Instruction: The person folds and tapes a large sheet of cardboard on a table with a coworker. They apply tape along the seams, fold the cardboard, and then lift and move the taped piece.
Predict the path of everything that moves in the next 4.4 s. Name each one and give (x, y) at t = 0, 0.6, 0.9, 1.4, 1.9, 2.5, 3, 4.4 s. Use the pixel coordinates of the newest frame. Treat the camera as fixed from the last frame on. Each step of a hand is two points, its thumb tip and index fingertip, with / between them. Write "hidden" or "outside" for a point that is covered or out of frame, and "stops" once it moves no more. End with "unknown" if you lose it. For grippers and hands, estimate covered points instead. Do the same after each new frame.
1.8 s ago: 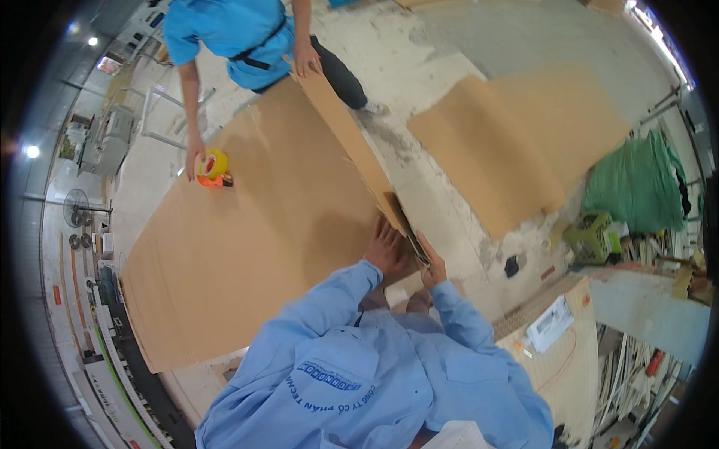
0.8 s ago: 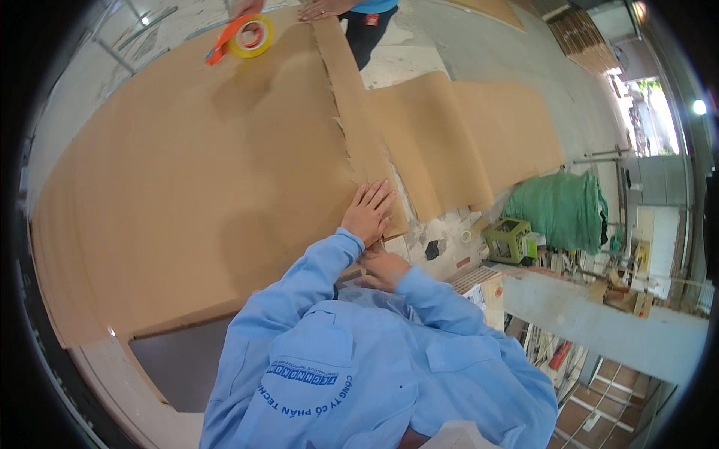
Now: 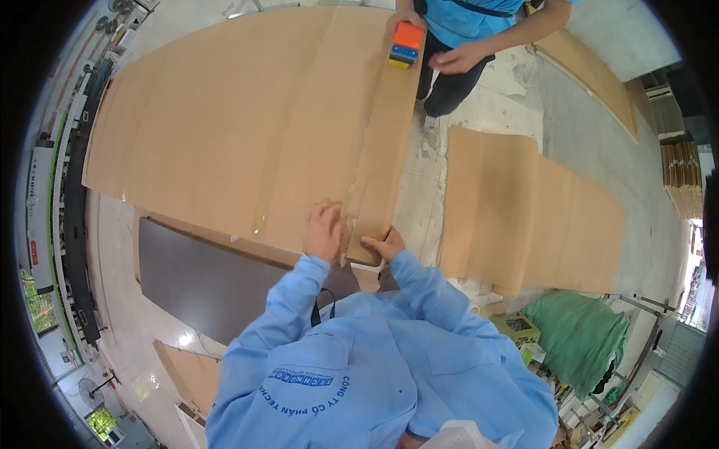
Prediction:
large cardboard-wrapped panel: (253, 129) (235, 135) (229, 145) (224, 174) (225, 181) (237, 173) (230, 187) (260, 196)
left hand: (340, 224)/(335, 204) (374, 150)/(373, 146) (354, 158)/(350, 159) (351, 260)/(349, 257) (330, 263)/(332, 255) (350, 267)/(349, 259) (355, 263)/(346, 248) (369, 248)/(369, 238)
right hand: (361, 238)/(373, 226) (365, 237)/(371, 224) (367, 230)/(370, 216) (371, 232)/(375, 224) (370, 233)/(372, 221) (371, 233)/(375, 222) (374, 235)/(381, 223) (370, 235)/(390, 219)

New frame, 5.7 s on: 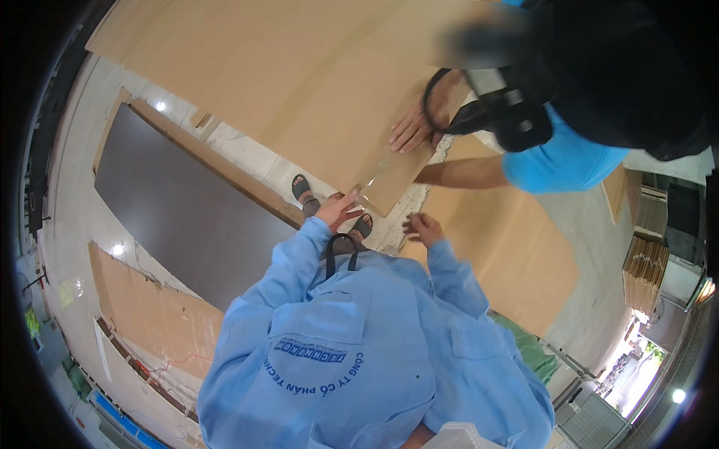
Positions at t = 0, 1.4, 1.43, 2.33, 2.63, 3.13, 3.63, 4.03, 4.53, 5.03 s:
left hand: (356, 195)/(359, 193) (334, 232)/(341, 227) (339, 236)/(345, 230) (367, 221)/(372, 182) (365, 217)/(366, 178) (363, 217)/(363, 176) (367, 214)/(369, 178) (360, 198)/(354, 158) (404, 155)/(411, 118) (409, 165)/(423, 134)
right hand: (411, 215)/(409, 218) (407, 251)/(403, 256) (407, 251)/(403, 256) (408, 247)/(405, 250) (408, 246)/(405, 250) (407, 244)/(403, 248) (401, 247)/(402, 251) (409, 221)/(403, 227) (404, 291)/(397, 293) (441, 366)/(435, 371)

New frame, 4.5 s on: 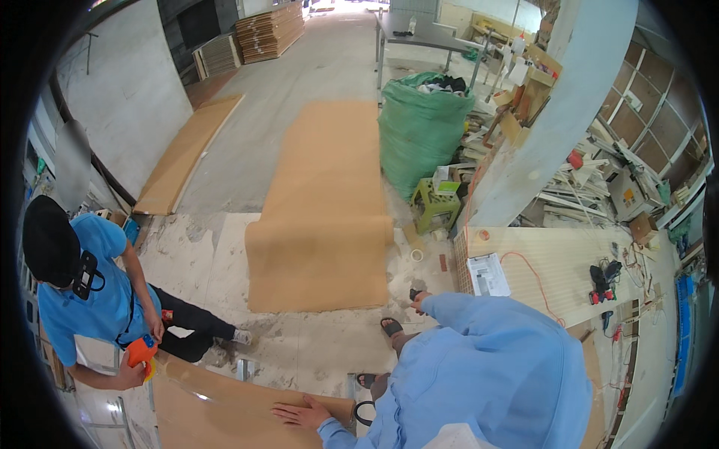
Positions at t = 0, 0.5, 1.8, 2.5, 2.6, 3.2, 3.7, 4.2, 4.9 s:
white printed label: hidden hidden (483, 82) (486, 83) (488, 85) (437, 89) (385, 190) (344, 284) (352, 298)
left hand: (303, 395)/(274, 406) (307, 391)/(279, 395) (488, 65)/(484, 66) (489, 70)/(488, 70) (492, 69)/(490, 69) (430, 82)/(431, 84) (375, 192)/(377, 195) (344, 305)/(345, 301) (344, 298)/(345, 296)
right hand: (409, 306)/(414, 308) (455, 223)/(463, 222) (490, 68)/(489, 68) (491, 64)/(492, 64) (492, 64)/(494, 65) (483, 101)/(486, 103) (372, 188)/(371, 189) (333, 294)/(328, 297) (349, 288)/(343, 292)

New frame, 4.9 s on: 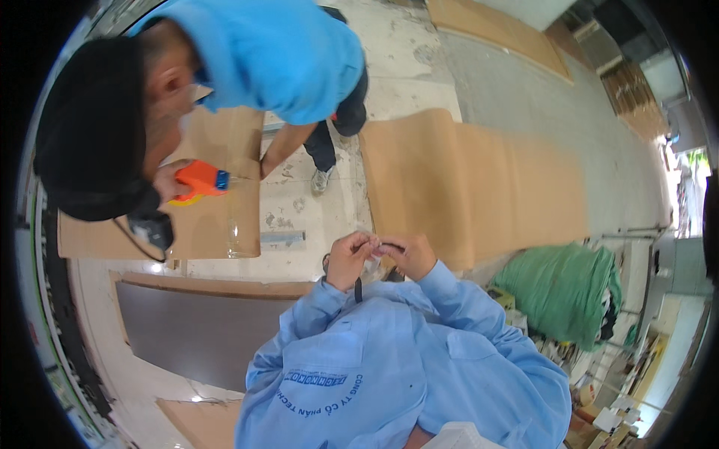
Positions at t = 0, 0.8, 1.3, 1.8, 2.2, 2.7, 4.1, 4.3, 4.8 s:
white printed label: (373, 251) (447, 242) (402, 206) (336, 189) (219, 264) (183, 320) (78, 290) (72, 293) (60, 289)
white label backing paper: hidden hidden (372, 236) (311, 321) hidden hidden hidden hidden hidden
left hand: (373, 241)/(376, 242) (454, 248)/(458, 244) (356, 259)/(357, 260) (297, 330)/(297, 334) (212, 303)/(239, 277) (183, 325)/(184, 319) (80, 300)/(79, 298) (74, 295)/(74, 294) (60, 293)/(60, 291)
right hand: (384, 248)/(380, 241) (464, 246)/(458, 239) (425, 189)/(418, 193) (347, 170)/(343, 175) (225, 255)/(217, 252) (190, 293)/(177, 290) (76, 285)/(78, 285) (69, 288)/(70, 287) (59, 243)/(56, 235)

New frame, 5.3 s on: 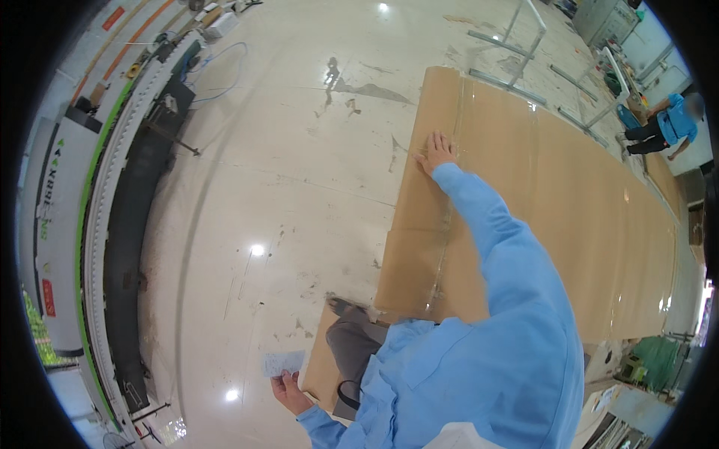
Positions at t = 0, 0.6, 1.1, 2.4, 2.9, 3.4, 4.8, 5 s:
large cardboard-wrapped panel: (550, 208) (550, 208) (565, 207) (528, 150) (495, 146) stops
white printed label: (283, 363) (283, 206) (403, 126) (435, 105) (442, 95) (380, 171) (402, 191) (402, 190)
left hand: (284, 373)/(280, 366) (273, 214)/(278, 205) (387, 125)/(393, 119) (423, 108)/(442, 107) (432, 91)/(436, 96) (374, 159)/(377, 161) (396, 187)/(401, 188) (397, 188)/(401, 188)
right hand: (418, 155)/(433, 134) (462, 156)/(482, 152) (466, 85)/(474, 87) (461, 115)/(469, 120) (488, 103)/(490, 110) (380, 171)/(390, 182) (399, 190)/(411, 197) (401, 190)/(411, 197)

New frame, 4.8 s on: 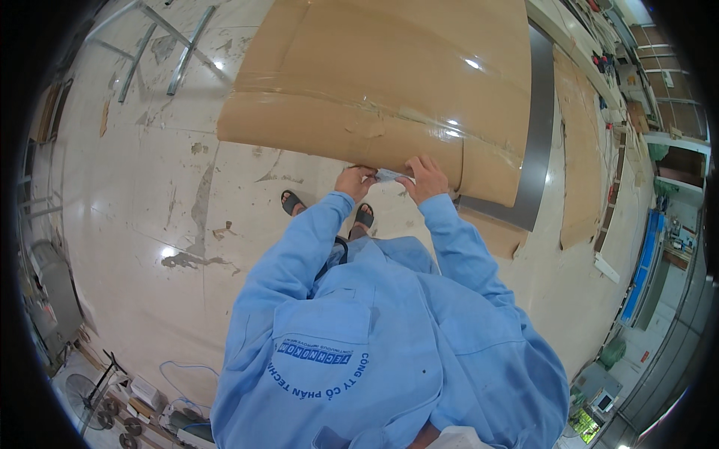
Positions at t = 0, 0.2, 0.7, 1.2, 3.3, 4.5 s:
large cardboard-wrapped panel: (393, 62) (393, 62) (393, 62) (393, 62) outside hidden
left hand: (375, 180)/(373, 175) (376, 179)/(373, 174) (377, 178)/(372, 173) (372, 172)/(370, 163) (193, 85)/(199, 109) outside/(158, 5)
right hand: (399, 180)/(410, 167) (398, 177)/(410, 167) (385, 172)/(405, 158) (408, 177)/(418, 162) (498, 138)/(497, 168) outside

